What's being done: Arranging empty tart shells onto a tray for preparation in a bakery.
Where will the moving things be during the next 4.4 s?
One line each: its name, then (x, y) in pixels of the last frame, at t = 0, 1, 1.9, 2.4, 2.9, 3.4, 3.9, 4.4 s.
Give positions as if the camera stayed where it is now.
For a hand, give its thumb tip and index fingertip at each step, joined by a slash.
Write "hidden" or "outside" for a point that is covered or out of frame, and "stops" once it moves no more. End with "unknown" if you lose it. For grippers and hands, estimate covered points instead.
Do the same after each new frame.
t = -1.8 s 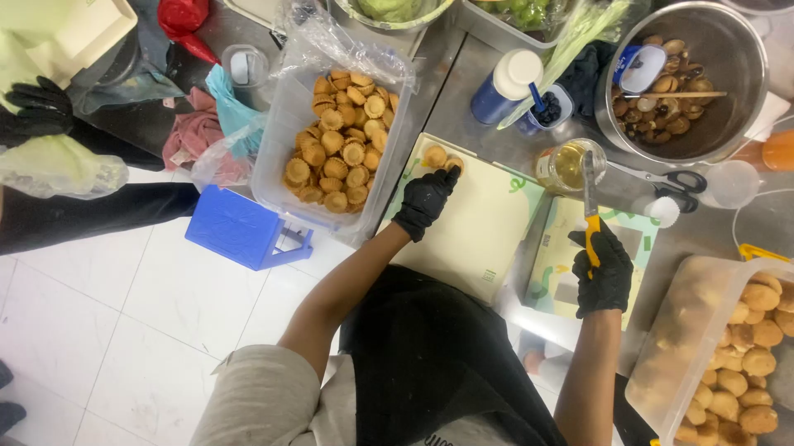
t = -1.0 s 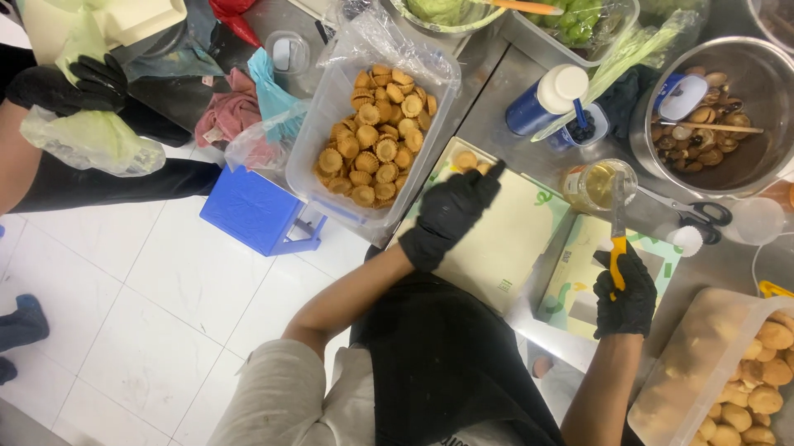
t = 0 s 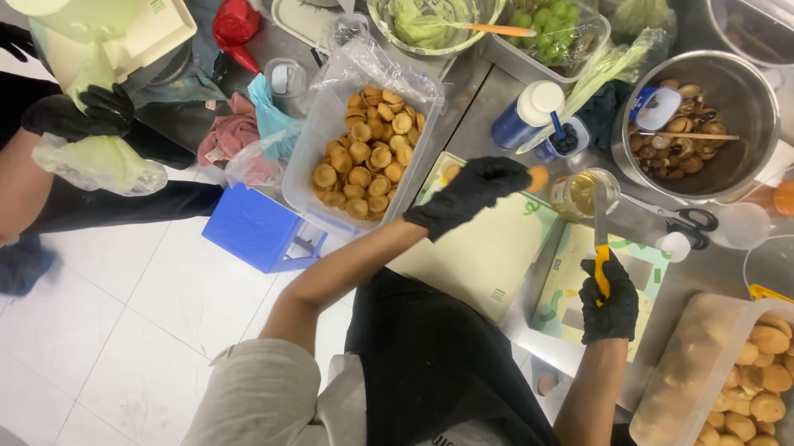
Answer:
golden tart shell: (536, 178) (587, 185) (503, 209) (485, 189) stops
golden tart shell: hidden hidden hidden hidden hidden hidden (444, 130) (576, 182)
left hand: (523, 182)/(526, 176) (585, 182)/(585, 191) (483, 228)/(503, 212) (471, 212)/(484, 192) (467, 197)/(481, 171) (380, 155)/(384, 151) (419, 141)/(423, 130) (569, 180)/(566, 184)
right hand: (611, 267)/(604, 251) (575, 269)/(595, 253) (593, 258)/(604, 242) (591, 258)/(601, 244) (602, 256)/(591, 250) (594, 271)/(587, 265) (594, 271)/(609, 252) (584, 272)/(601, 250)

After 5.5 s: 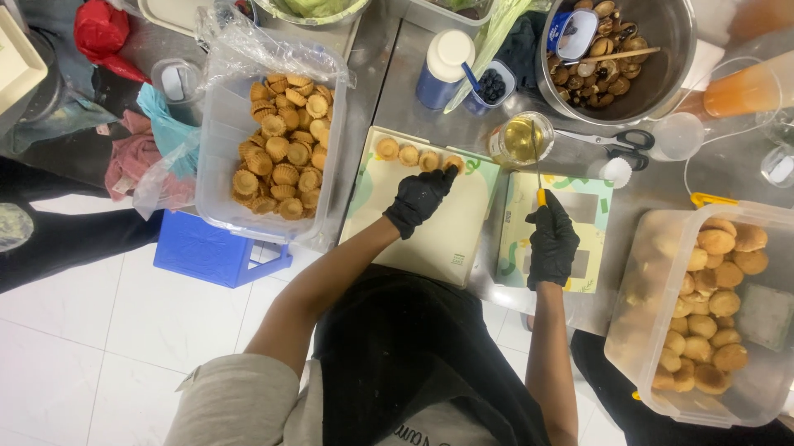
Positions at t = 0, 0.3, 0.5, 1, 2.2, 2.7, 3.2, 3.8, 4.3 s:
yellow-handled knife: (540, 180) (541, 180) (536, 181) (539, 183) (546, 189) (530, 192) (531, 186) (530, 193) (531, 184)
golden tart shell: hidden hidden hidden hidden (453, 150) (506, 131) (502, 143) (505, 156) (499, 144)
left hand: (442, 187)/(452, 166) (440, 185)/(447, 165) (447, 186)/(453, 164) (300, 142)/(287, 130) (438, 143)/(445, 145) (489, 141)/(495, 137) (495, 142)/(496, 150) (490, 159)/(491, 160) (482, 142)/(480, 148)
right hand: (541, 211)/(545, 195) (542, 210)/(546, 193) (544, 208)/(542, 198) (553, 207)/(544, 200) (561, 210)/(532, 199) (545, 223)/(530, 212) (542, 225)/(542, 212) (531, 233)/(547, 208) (535, 227)/(546, 213)

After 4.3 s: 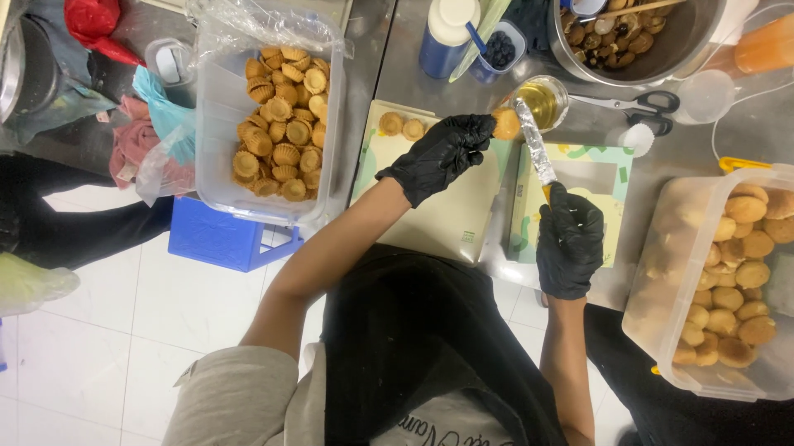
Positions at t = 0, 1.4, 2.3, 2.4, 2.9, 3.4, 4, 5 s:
yellow-handled knife: (541, 165) (577, 179) (571, 173) (565, 172) (566, 156) (545, 177) (498, 186) (530, 179)
golden tart shell: (505, 124) (484, 153) stops
golden tart shell: hidden hidden hidden hidden hidden (407, 117) (447, 118) (432, 161)
left hand: (486, 122)/(485, 129) (487, 174)/(485, 151) (470, 180)/(469, 143) (468, 182)/(469, 145) (299, 131)/(287, 119) (392, 135)/(399, 123) (429, 139)/(432, 128) (425, 176)/(423, 162)
right hand: (546, 211)/(557, 196) (576, 211)/(578, 194) (573, 206)/(576, 188) (570, 202)/(572, 188) (575, 186)/(576, 170) (566, 212)/(548, 191) (526, 230)/(521, 208) (533, 235)/(546, 202)

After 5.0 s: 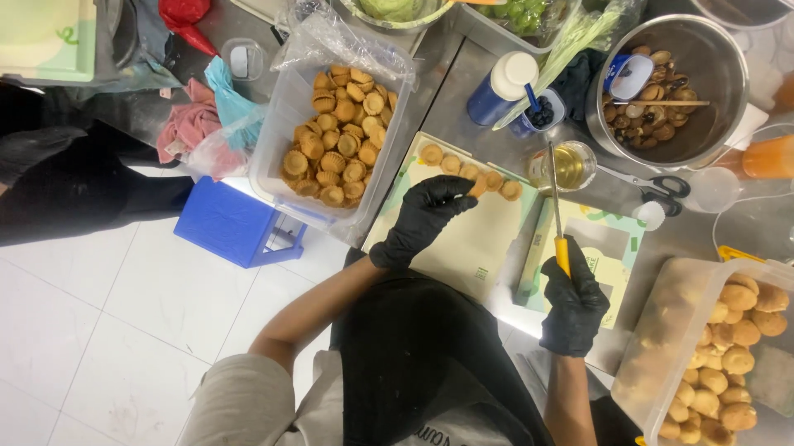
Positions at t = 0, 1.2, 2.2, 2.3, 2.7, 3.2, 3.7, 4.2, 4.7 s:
yellow-handled knife: (558, 223) (573, 219) (507, 208) (502, 211) (530, 224) (534, 232) (545, 243) (563, 226) (557, 197)
golden tart shell: (478, 186) (418, 173) stops
golden tart shell: hidden hidden (484, 155) (482, 154) (478, 154) (445, 186) (441, 179) stops
left hand: (465, 200)/(464, 187) (328, 148)/(316, 128) (470, 169)/(477, 144) (472, 168)/(482, 146) (458, 167)/(465, 145) (436, 208)/(453, 190) (440, 205)/(448, 190) (324, 136)/(305, 120) (345, 129)/(361, 114)
right hand: (552, 275)/(569, 246) (575, 265)/(574, 232) (516, 264)/(522, 237) (513, 272)/(519, 243) (537, 276)/(548, 255) (534, 280)/(552, 253) (546, 281)/(558, 255) (567, 270)/(573, 245) (566, 220)/(565, 207)

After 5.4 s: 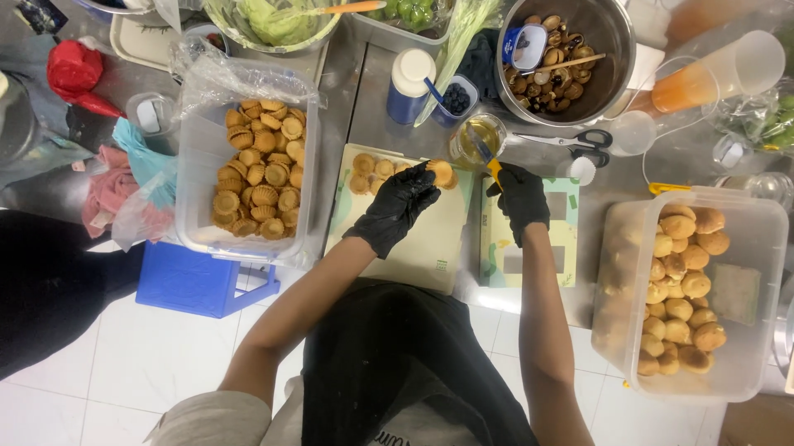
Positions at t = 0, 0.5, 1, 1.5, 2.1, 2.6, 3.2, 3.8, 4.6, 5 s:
yellow-handled knife: (489, 160) (506, 196) (493, 197) (509, 205) (508, 202) (504, 184) (501, 165) (519, 196) (498, 190) (482, 194)
golden tart shell: (438, 172) (444, 153) (461, 151) (419, 199) (413, 190) (405, 193) stops
left hand: (424, 178)/(426, 172) (433, 160)/(435, 147) (448, 158)/(453, 144) (409, 226)/(424, 210) (414, 218)/(419, 210) (269, 170)/(268, 157) (280, 144)/(286, 136) (453, 151)/(455, 157) stops
right hand: (500, 173)/(492, 167) (520, 223)/(514, 204) (504, 244)/(509, 226) (520, 241)/(519, 220) (520, 240)/(517, 219) (519, 207)/(514, 194) (522, 180)/(514, 178) (533, 223)/(522, 206) (505, 238)/(510, 215) (489, 238)/(492, 214)

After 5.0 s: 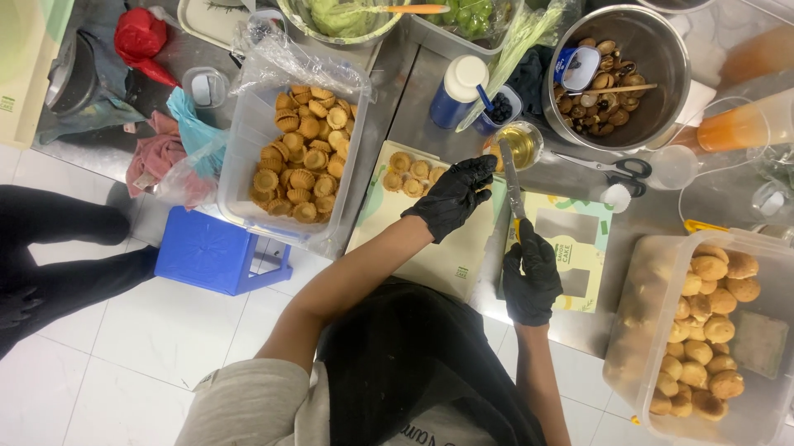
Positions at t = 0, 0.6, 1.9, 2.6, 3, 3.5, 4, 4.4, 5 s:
yellow-handled knife: (516, 204) (541, 216) (537, 185) (530, 181) (534, 195) (528, 203) (527, 201) (560, 205) (554, 209)
golden tart shell: (494, 159) (460, 205) (456, 200) stops
golden tart shell: hidden hidden hidden hidden hidden (501, 148) (506, 151) (510, 189) (481, 202)
left hand: (486, 162)/(490, 163) (451, 225)/(458, 212) (316, 185)/(310, 166) (317, 184)/(308, 164) (338, 167)/(331, 142) (487, 152)/(493, 138) (498, 160)/(505, 139) (499, 202)/(504, 183) (469, 220)/(476, 215)
right hand: (518, 249)/(526, 224) (545, 253)/(548, 233) (550, 204)/(544, 194) (544, 203)/(536, 192) (551, 218)/(540, 210) (532, 241)/(544, 219) (529, 245)/(544, 223) (559, 239)/(566, 222) (567, 240)/(559, 225)

